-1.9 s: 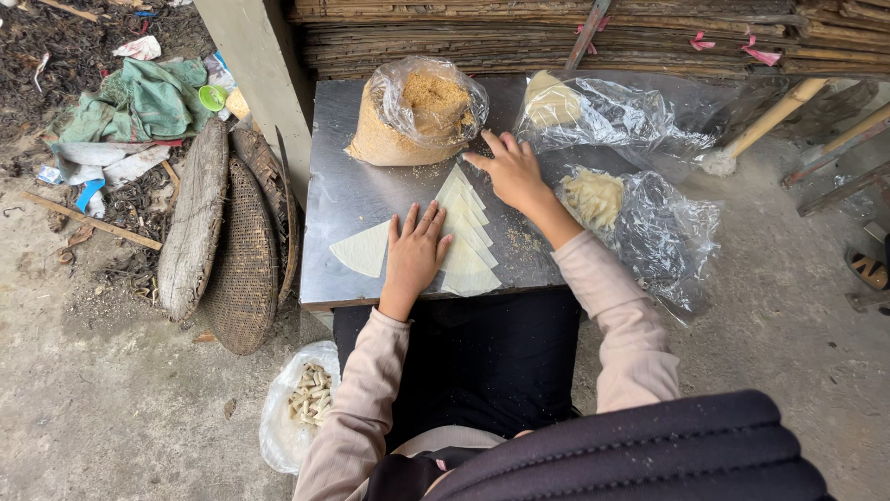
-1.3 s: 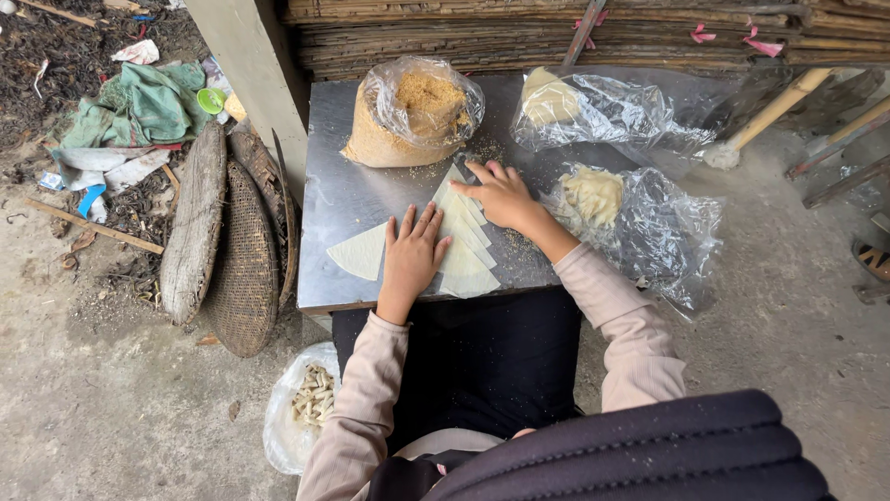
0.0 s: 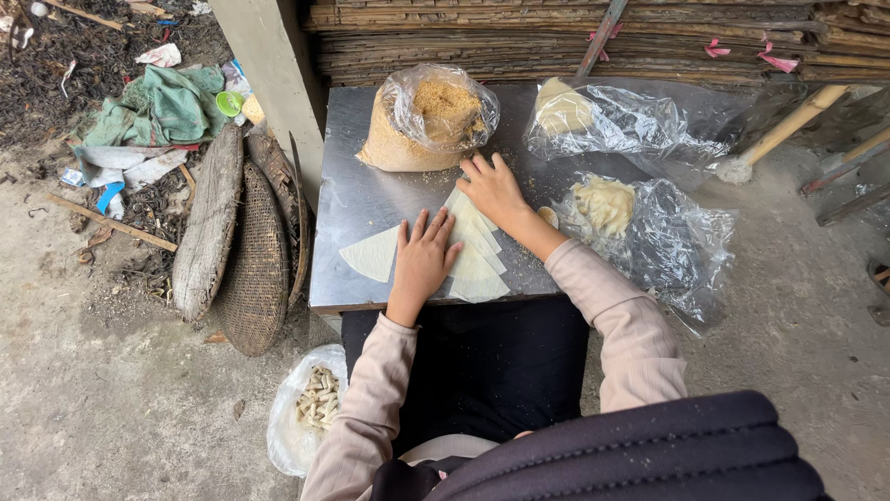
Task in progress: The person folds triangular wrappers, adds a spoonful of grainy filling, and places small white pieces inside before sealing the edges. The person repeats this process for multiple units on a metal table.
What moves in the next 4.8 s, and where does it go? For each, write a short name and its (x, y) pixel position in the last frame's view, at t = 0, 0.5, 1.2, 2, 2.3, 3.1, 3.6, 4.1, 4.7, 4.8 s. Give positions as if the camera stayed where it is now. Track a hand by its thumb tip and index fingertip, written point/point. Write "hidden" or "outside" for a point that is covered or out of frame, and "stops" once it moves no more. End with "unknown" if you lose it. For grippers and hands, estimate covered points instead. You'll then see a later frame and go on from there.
white plastic spoon: (549, 218) (549, 220) (549, 223) (462, 93) (450, 106) (495, 274) (498, 281) (536, 252) stops
left hand: (460, 242)/(449, 214) (460, 239)/(449, 210) (460, 304)/(461, 285) (460, 294)/(458, 288) (461, 291)/(459, 288) (465, 293)/(461, 290) (466, 294)/(462, 289) (469, 297)/(470, 275) (474, 305)/(473, 291) (473, 305)/(471, 291)
right hand: (469, 186)/(467, 183) (503, 198)/(465, 190) (554, 235)/(575, 235) (482, 93)/(481, 93) (472, 99)/(470, 110) (518, 268)/(519, 266) (521, 280)/(522, 276) (555, 249)/(557, 250) (499, 311)/(495, 292) (496, 310)/(491, 288)

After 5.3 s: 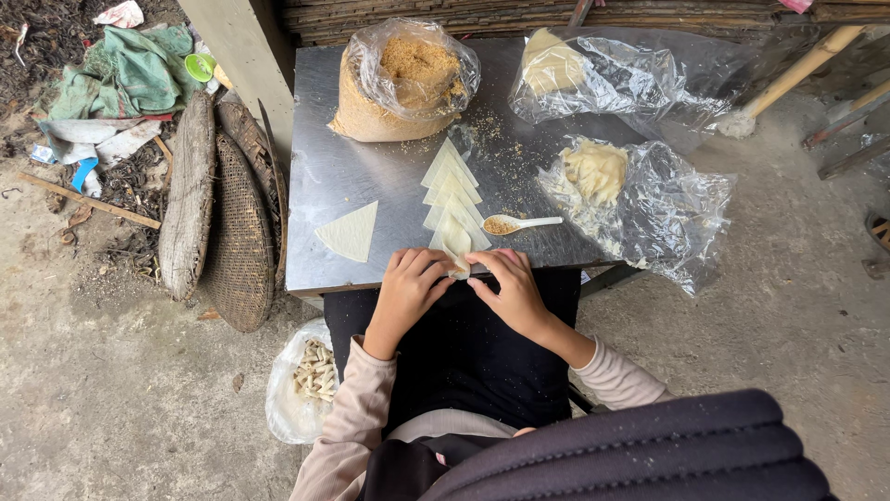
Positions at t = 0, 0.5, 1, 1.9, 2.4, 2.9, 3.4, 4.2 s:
triangular pastry wrapper: (459, 263) (458, 256) (453, 251) (455, 244) (455, 238) (456, 240) (456, 233) (444, 227)
left hand: (452, 281)/(450, 267) (453, 258)/(451, 254) (454, 259)/(451, 252) (452, 246)/(448, 240) (451, 241)/(448, 234) (454, 250)/(448, 237) (449, 237)/(446, 232) (443, 233)/(439, 222)
right hand: (469, 283)/(469, 255) (464, 260)/(464, 252) (460, 255)/(460, 247) (461, 251)/(459, 239) (462, 240)/(459, 235) (465, 239)/(462, 233) (459, 240)/(458, 229) (453, 231)/(449, 219)

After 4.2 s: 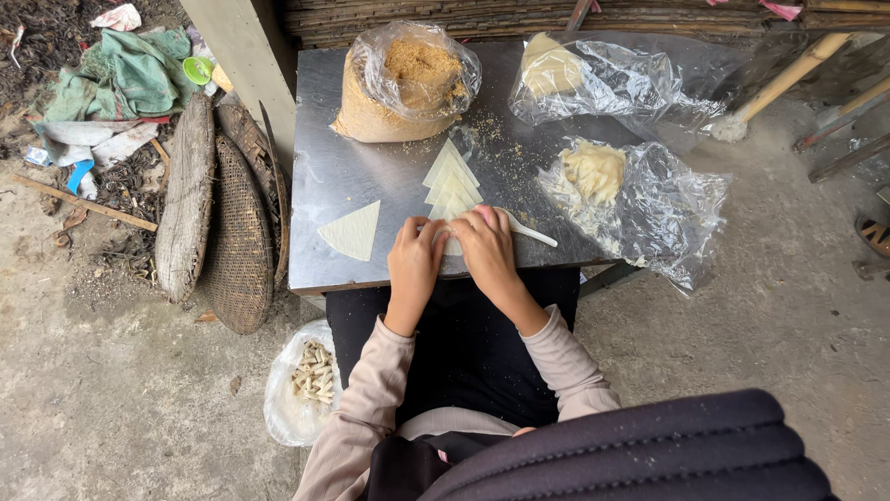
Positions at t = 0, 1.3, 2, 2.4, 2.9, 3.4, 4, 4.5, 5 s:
white plastic spoon: (519, 227) (519, 227) (519, 227) (501, 231) (509, 216) (438, 60) (466, 65) (478, 238) (478, 247)
triangular pastry wrapper: (446, 227) (446, 207) (415, 265) (281, 370) hidden hidden hidden hidden hidden
left hand: (445, 233)/(441, 223) (443, 251)/(441, 245) (416, 274)/(410, 257) (287, 366)/(277, 358) (375, 304)/(376, 296) (446, 268)/(444, 257) stops
right hand: (455, 231)/(451, 220) (461, 212)/(460, 194) (454, 248)/(450, 232) (536, 240)/(543, 225) (529, 216)/(534, 215) (462, 56)/(451, 52) (502, 53)/(491, 58) (503, 228)/(499, 230) (500, 245)/(496, 240)

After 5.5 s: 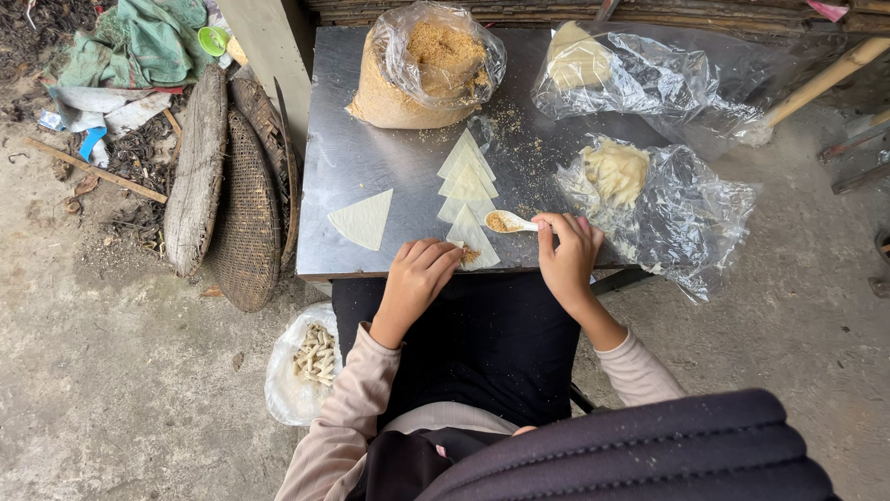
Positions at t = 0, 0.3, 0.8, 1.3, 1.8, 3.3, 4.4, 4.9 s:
triangular pastry wrapper: (471, 249) (473, 251) (469, 251) (465, 241) (463, 240) (463, 225) (461, 208) (472, 194)
left hand: (457, 264)/(459, 248) (458, 266)/(461, 249) (460, 268)/(458, 260) (463, 245)/(461, 237) (463, 245)/(460, 238) (459, 228)/(460, 219) (457, 222)/(461, 208) (465, 202)/(465, 187)
right hand: (537, 222)/(534, 221) (526, 244)/(529, 239) (479, 274)/(475, 251) (470, 235)/(473, 232) (472, 244)/(468, 236) (467, 228)/(466, 213) (471, 215)/(466, 205) (539, 222)/(542, 215)

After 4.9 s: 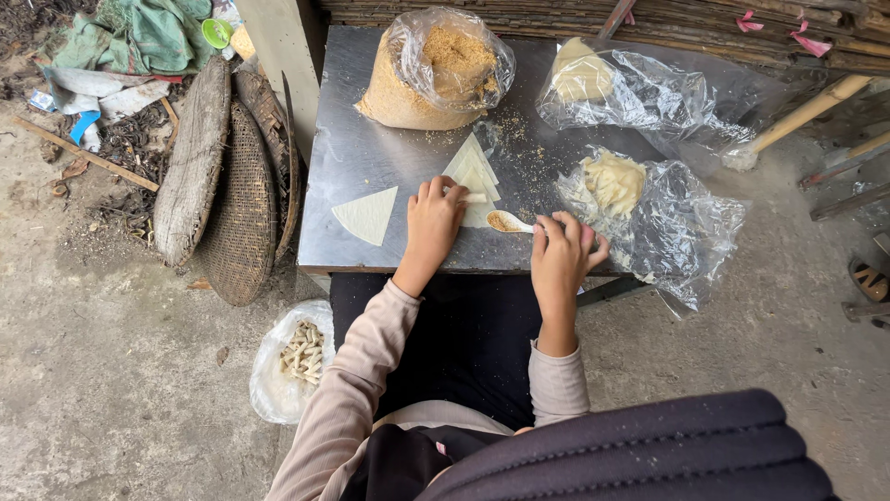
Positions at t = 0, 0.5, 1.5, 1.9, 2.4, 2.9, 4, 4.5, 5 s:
white plastic spoon: (517, 225) (501, 211) (509, 135) (499, 103) (489, 71) (490, 195) (539, 200) stops
triangular pastry wrapper: (471, 198) (316, 316) hidden hidden hidden hidden hidden hidden hidden
left hand: (465, 204)/(466, 190) (317, 323)/(314, 311) (380, 276)/(377, 273) (449, 218)/(452, 211) (448, 215)/(445, 213) (453, 217)/(451, 206) (461, 226)/(466, 217) (462, 224)/(464, 218) (466, 199)/(465, 196)
right hand: (536, 227)/(540, 221) (525, 214)/(527, 213) (539, 149)/(538, 137) (453, 58)/(447, 56) (518, 74)/(508, 73) (517, 203)/(513, 196) (488, 233)/(487, 212) (482, 218)/(484, 199) (468, 203)/(468, 203)

